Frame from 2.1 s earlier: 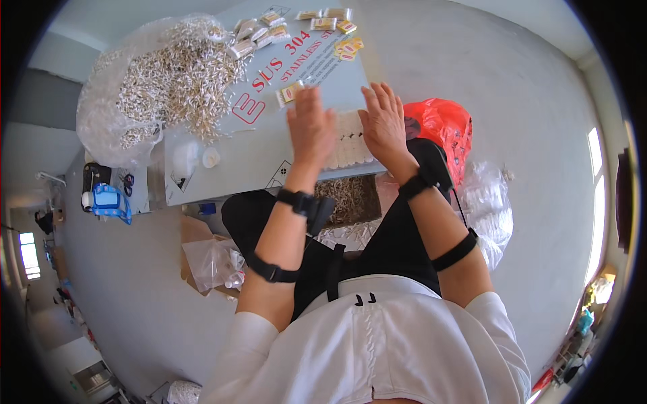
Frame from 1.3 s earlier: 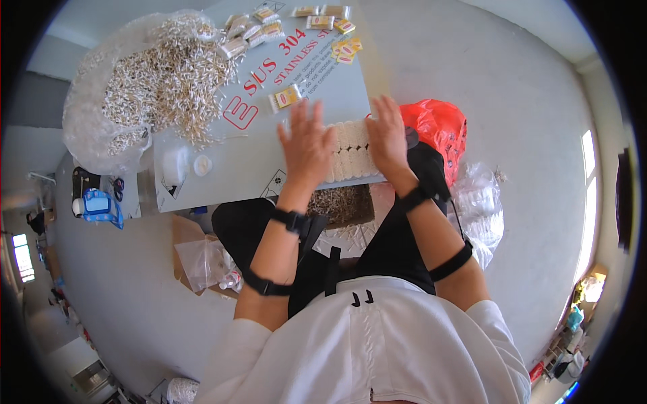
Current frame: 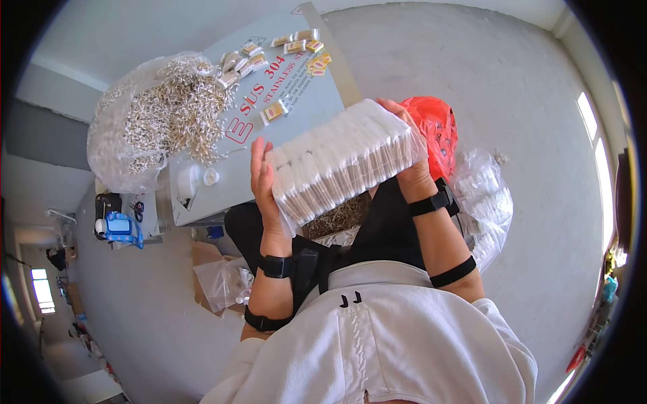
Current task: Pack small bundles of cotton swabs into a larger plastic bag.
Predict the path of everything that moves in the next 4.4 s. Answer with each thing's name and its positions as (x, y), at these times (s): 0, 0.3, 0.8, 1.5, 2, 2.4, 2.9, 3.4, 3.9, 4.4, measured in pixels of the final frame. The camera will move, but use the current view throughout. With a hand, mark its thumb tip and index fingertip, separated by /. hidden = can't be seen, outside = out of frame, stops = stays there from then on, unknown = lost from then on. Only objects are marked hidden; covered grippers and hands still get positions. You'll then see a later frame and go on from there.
large clear bag filled with swab packs: (344, 164) (345, 162) (348, 172) (365, 168) (366, 167) (343, 151) (325, 152) (330, 153) stops
left hand: (253, 163)/(259, 139) (272, 149)/(279, 138) (292, 151)/(276, 126) (337, 176)/(316, 128) (340, 171)/(312, 118) (319, 151)/(298, 121) (305, 143)/(292, 130) (315, 142)/(308, 138) stops
right hand: (414, 110)/(386, 102) (407, 116)/(375, 101) (403, 151)/(382, 125) (421, 160)/(405, 129) (420, 165)/(410, 128) (384, 129)/(376, 115) (352, 127)/(353, 118) stops

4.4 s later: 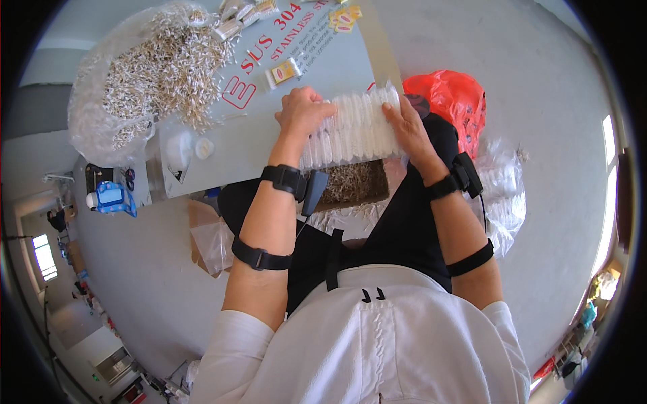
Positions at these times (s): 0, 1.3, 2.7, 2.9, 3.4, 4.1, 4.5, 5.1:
large clear bag filled with swab packs: (349, 129) (350, 130) (368, 145) (393, 164) (455, 196) (469, 211) (488, 256) (507, 263)
left hand: (334, 113)/(320, 105) (368, 146)/(355, 106) (337, 191)/(301, 122) (348, 209)/(306, 126) (417, 257)/(438, 262) (468, 194)/(456, 150) (419, 167)/(414, 150) (397, 156)/(388, 147)
right hand: (385, 104)/(382, 93) (368, 108)/(378, 93) (426, 178)/(431, 106) (440, 200)/(460, 118) (525, 206)/(503, 146) (490, 228)/(483, 192) (461, 263)/(459, 258) (479, 267)/(475, 265)

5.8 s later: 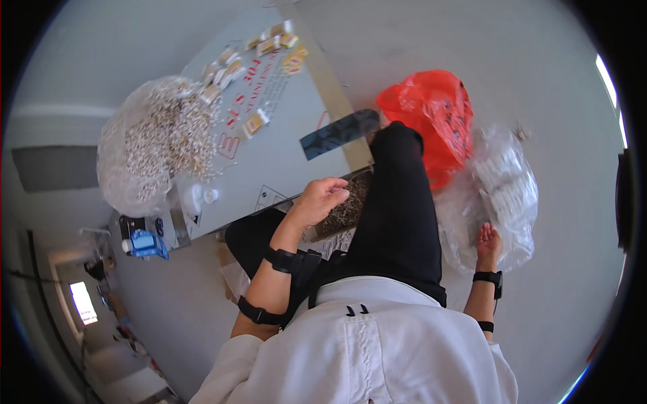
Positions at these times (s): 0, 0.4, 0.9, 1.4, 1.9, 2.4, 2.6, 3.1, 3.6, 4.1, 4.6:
bunch of small yellow-label swab packets: (226, 77) (226, 77) (226, 77) (221, 79) (218, 69) (230, 69) (198, 70) (209, 68) (220, 61) (247, 94) (355, 125)
bunch of small yellow-label swab packets: (271, 37) (271, 37) (271, 37) (271, 37) (261, 31) (259, 62) (246, 40) (239, 40) (242, 43) (286, 62) (395, 129)
left hand: (344, 193)/(344, 185) (292, 201)/(295, 201) (219, 125)/(211, 117) (213, 115)/(209, 107) (232, 72)/(224, 74) (245, 78)/(230, 74) (215, 74)/(209, 76) (217, 66)/(212, 66) (231, 61)/(225, 52) (248, 98)/(254, 89) (348, 144)/(365, 115)
right hand: (491, 227)/(487, 222) (410, 125)/(409, 118) (333, 129)/(335, 125) (290, 29)/(291, 17) (272, 37)/(274, 30) (270, 66)/(269, 57) (251, 51)/(256, 44) (237, 42)/(241, 40) (244, 39)/(241, 42) (301, 60)/(291, 58) (402, 142)/(379, 107)

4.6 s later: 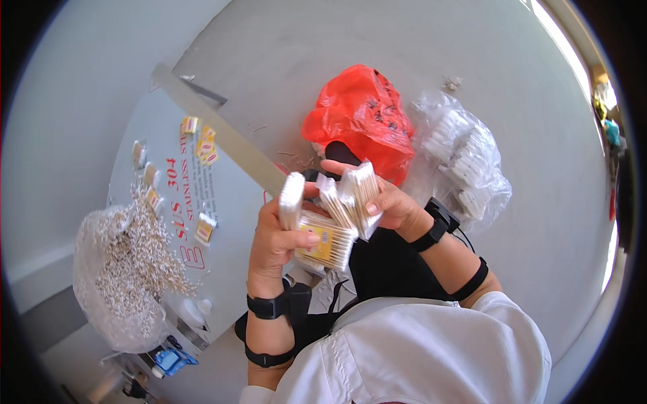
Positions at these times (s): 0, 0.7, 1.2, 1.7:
bunch of small yellow-label swab packets: (315, 232) (338, 148) (313, 133) (321, 146)
bunch of small yellow-label swab packets: (351, 197) (392, 165) (374, 133) hidden
left hand: (314, 238)/(312, 188) (330, 156)/(326, 128) (296, 145)/(291, 128) (310, 147)/(298, 141)
right hand: (364, 212)/(321, 169) (396, 161)/(389, 150) (372, 135)/(372, 135) (369, 128)/(340, 129)

